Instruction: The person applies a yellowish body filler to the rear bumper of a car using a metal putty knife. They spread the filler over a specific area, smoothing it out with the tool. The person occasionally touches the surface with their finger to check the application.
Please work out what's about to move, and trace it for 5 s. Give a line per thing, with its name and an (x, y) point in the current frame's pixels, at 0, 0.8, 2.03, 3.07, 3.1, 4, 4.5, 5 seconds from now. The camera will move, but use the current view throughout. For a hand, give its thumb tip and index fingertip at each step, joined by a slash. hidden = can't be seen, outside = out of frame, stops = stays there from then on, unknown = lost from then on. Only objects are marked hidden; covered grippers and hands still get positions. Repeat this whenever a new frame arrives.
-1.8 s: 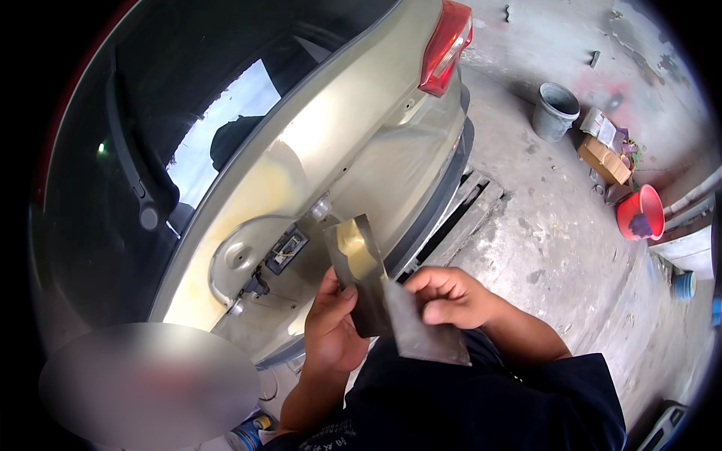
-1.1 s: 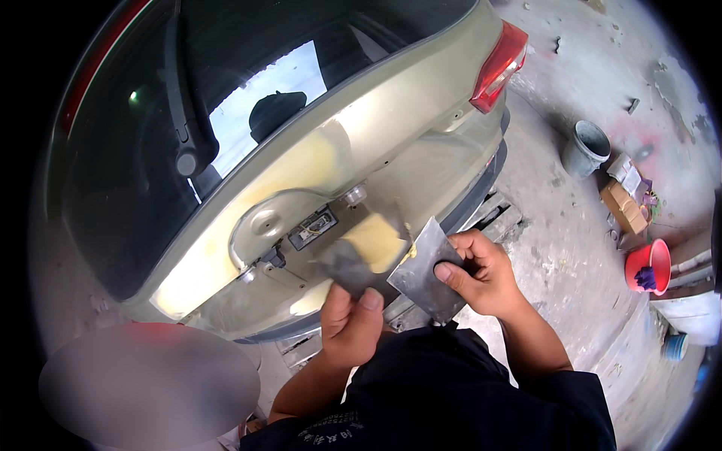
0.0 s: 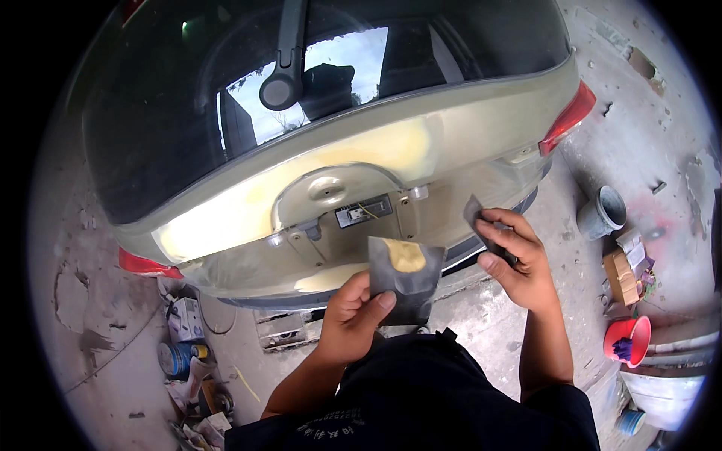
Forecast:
metal scraper with yellow filler blob: (404, 280) (389, 279) (306, 322) (276, 353) (275, 353) (265, 348) (263, 344) (257, 336)
flat metal putty knife: (490, 232) (459, 249) (384, 309) (353, 367) (350, 366) (319, 361) (319, 358) (322, 354)
left hand: (390, 298)/(395, 268) (383, 297)/(379, 263) (287, 332)/(292, 320) (268, 358)/(272, 348) (267, 357)/(272, 347) (258, 350)/(262, 343) (256, 347)/(260, 339) (248, 339)/(252, 329)
right hand: (482, 263)/(477, 232) (452, 285)/(454, 255) (380, 332)/(385, 311) (347, 378)/(354, 369) (345, 376)/(352, 367) (315, 367)/(323, 358) (314, 367)/(322, 358) (319, 363)/(324, 352)

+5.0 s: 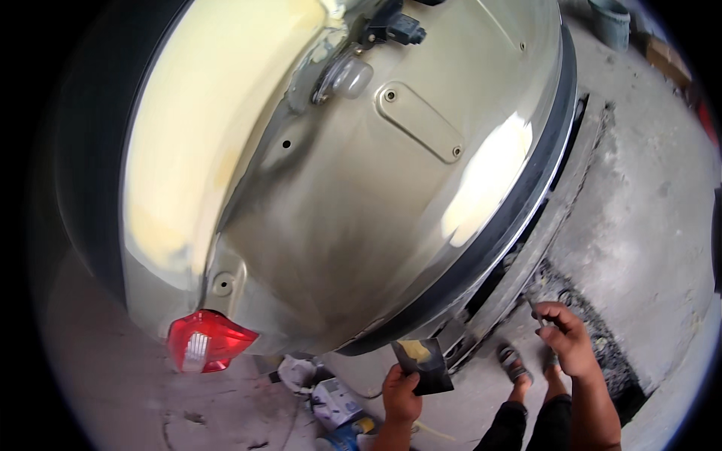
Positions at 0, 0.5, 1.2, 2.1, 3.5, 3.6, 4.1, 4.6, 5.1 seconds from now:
metal scraper with yellow filler blob: (423, 365) (390, 427) (382, 422) (392, 433) (387, 437) stops
flat metal putty knife: (539, 317) (431, 305) (284, 256) (281, 258) (236, 227) (234, 231) (236, 235) (265, 275) (268, 280)
left hand: (413, 378)/(411, 361) (385, 435)/(387, 417) (366, 416)/(371, 398) (381, 421)/(388, 405) (376, 422)/(379, 404) (376, 421)/(380, 404) (374, 421)/(377, 404) (367, 419)/(371, 404) (373, 420)/(377, 407)
right hand: (543, 334)/(538, 313) (463, 281)/(399, 277) (287, 168)/(244, 203) (290, 188)/(249, 199) (248, 145)/(213, 183) (249, 163)/(214, 204) (251, 167)/(219, 196) (272, 204)/(234, 235) (276, 212)/(234, 245)

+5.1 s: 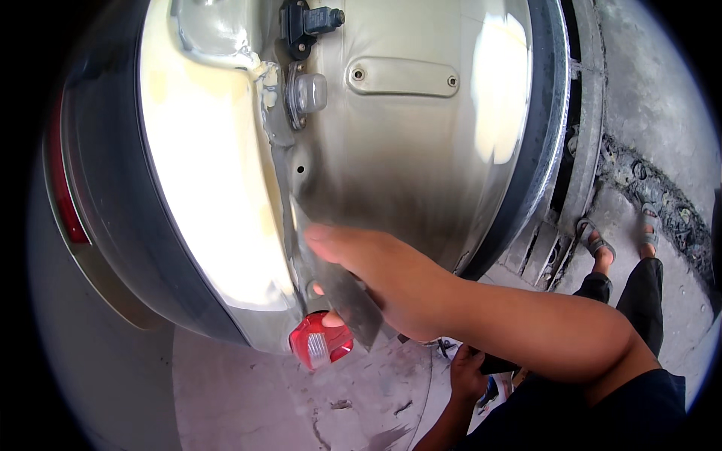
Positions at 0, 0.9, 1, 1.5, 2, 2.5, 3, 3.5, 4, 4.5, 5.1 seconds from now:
metal scraper with yellow filler blob: (498, 364) hidden hidden hidden (481, 332) (480, 332) (480, 335) (481, 334) (481, 330) (480, 326) (484, 364)
flat metal putty knife: (336, 282) (325, 327) (351, 309) (340, 334) (309, 341) (308, 340) (309, 347) (311, 348) (315, 344) (315, 334) (366, 312)
left hand: (485, 354)/(486, 339) (489, 361)/(491, 350) (487, 359)/(491, 351) (486, 363)/(486, 351) (488, 364)/(488, 350) (489, 364)/(485, 345) (485, 368)/(484, 349) (490, 370)/(487, 348) (485, 363)/(485, 342) (478, 357)/(478, 339) (471, 358)/(469, 342)
right hand: (315, 236)/(302, 267) (305, 279)/(295, 295) (332, 275)/(317, 293) (317, 291)/(307, 311) (290, 308)/(285, 314) (294, 308)/(292, 318) (299, 313)/(300, 335) (296, 314)/(294, 328) (298, 310)/(286, 318) (299, 304)/(290, 298) (353, 294)/(334, 287)

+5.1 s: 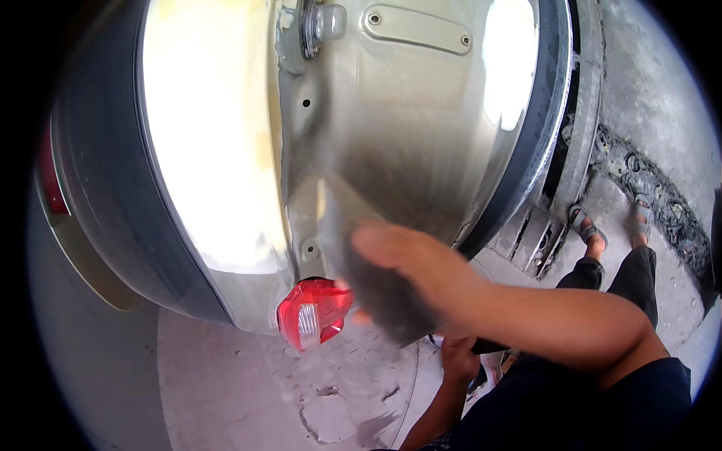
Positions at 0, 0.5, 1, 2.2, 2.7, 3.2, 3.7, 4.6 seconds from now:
metal scraper with yellow filler blob: (485, 343) (357, 324) (398, 364) (350, 391) (352, 390) (347, 404) (345, 400) (346, 407)
flat metal putty knife: (372, 271) (443, 333) (392, 312) (314, 370) (317, 370) (303, 384) (300, 380) (301, 388)
left hand: (472, 337)/(469, 319) (381, 347)/(361, 318) (387, 379)/(388, 341) (351, 393)/(335, 369) (352, 391)/(336, 366) (327, 390)/(329, 370) (327, 389)/(328, 365) (328, 397)/(327, 375)
right hand: (361, 244)/(334, 244) (468, 364)/(433, 338) (409, 317)/(366, 291) (328, 296)/(300, 213) (327, 305)/(307, 220) (319, 327)/(303, 247) (317, 326)/(301, 243) (323, 324)/(303, 246)

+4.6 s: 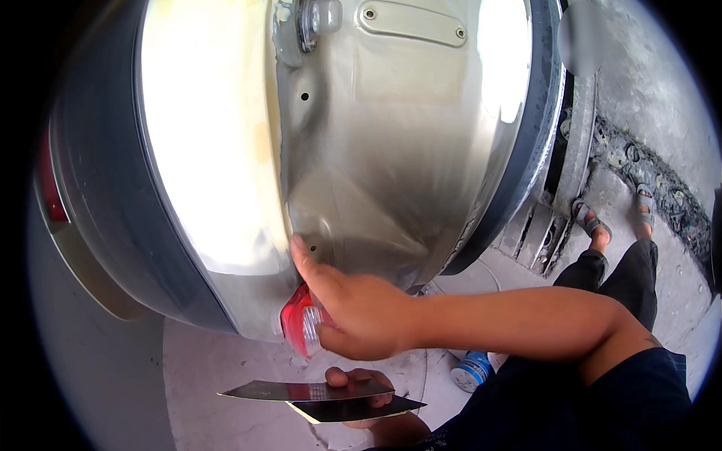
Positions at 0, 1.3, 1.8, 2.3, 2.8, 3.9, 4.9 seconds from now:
metal scraper with yellow filler blob: (355, 409) (350, 403) (364, 381) (402, 356) (437, 291) (297, 328) (294, 343)
flat metal putty knife: (307, 390) (307, 384) (325, 348) (391, 305) (615, 126) (377, 89) (332, 93)
left hand: (336, 399)/(334, 376) (346, 397)/(338, 371) (367, 382)/(354, 354) (401, 367)/(393, 326) (441, 345)/(390, 282) (298, 353)/(245, 311) (299, 370)/(244, 324)
right hand: (328, 321)/(306, 239) (341, 298)/(360, 281) (376, 235)/(393, 238) (421, 271)/(413, 289) (640, 183)/(567, 102) (360, 28)/(318, 75) (318, 37)/(302, 90)

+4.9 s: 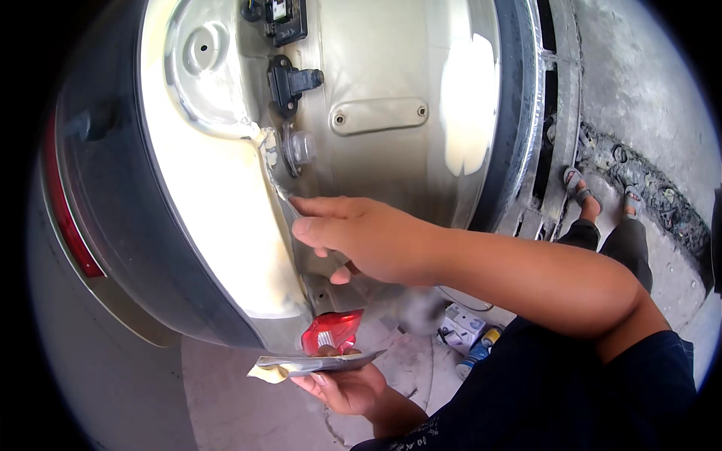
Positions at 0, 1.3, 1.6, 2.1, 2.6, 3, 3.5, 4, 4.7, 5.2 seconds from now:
metal scraper with yellow filler blob: (314, 365) (365, 339) (349, 371) (348, 380) (350, 379) (354, 375) (354, 371) (353, 375) (355, 378) (351, 363)
flat metal putty knife: (316, 235) (335, 309) (323, 348) (321, 358) (323, 358) (326, 354) (328, 351) (327, 354) (330, 359) (341, 348)
left hand: (318, 380)/(283, 357) (369, 353)/(349, 314) (332, 366)/(331, 345) (330, 375)/(335, 350) (331, 373)/(336, 348) (335, 369)/(339, 343) (333, 366)/(338, 341) (333, 370)/(337, 345) (342, 375)/(340, 349) (355, 367)/(340, 341)
right hand: (299, 220)/(296, 215) (362, 318)/(324, 296) (326, 246)/(297, 167) (330, 257)/(282, 195) (331, 244)/(278, 194) (348, 245)/(294, 202) (343, 244)/(293, 200) (322, 272)/(286, 194) (326, 256)/(285, 187) (352, 259)/(316, 200)

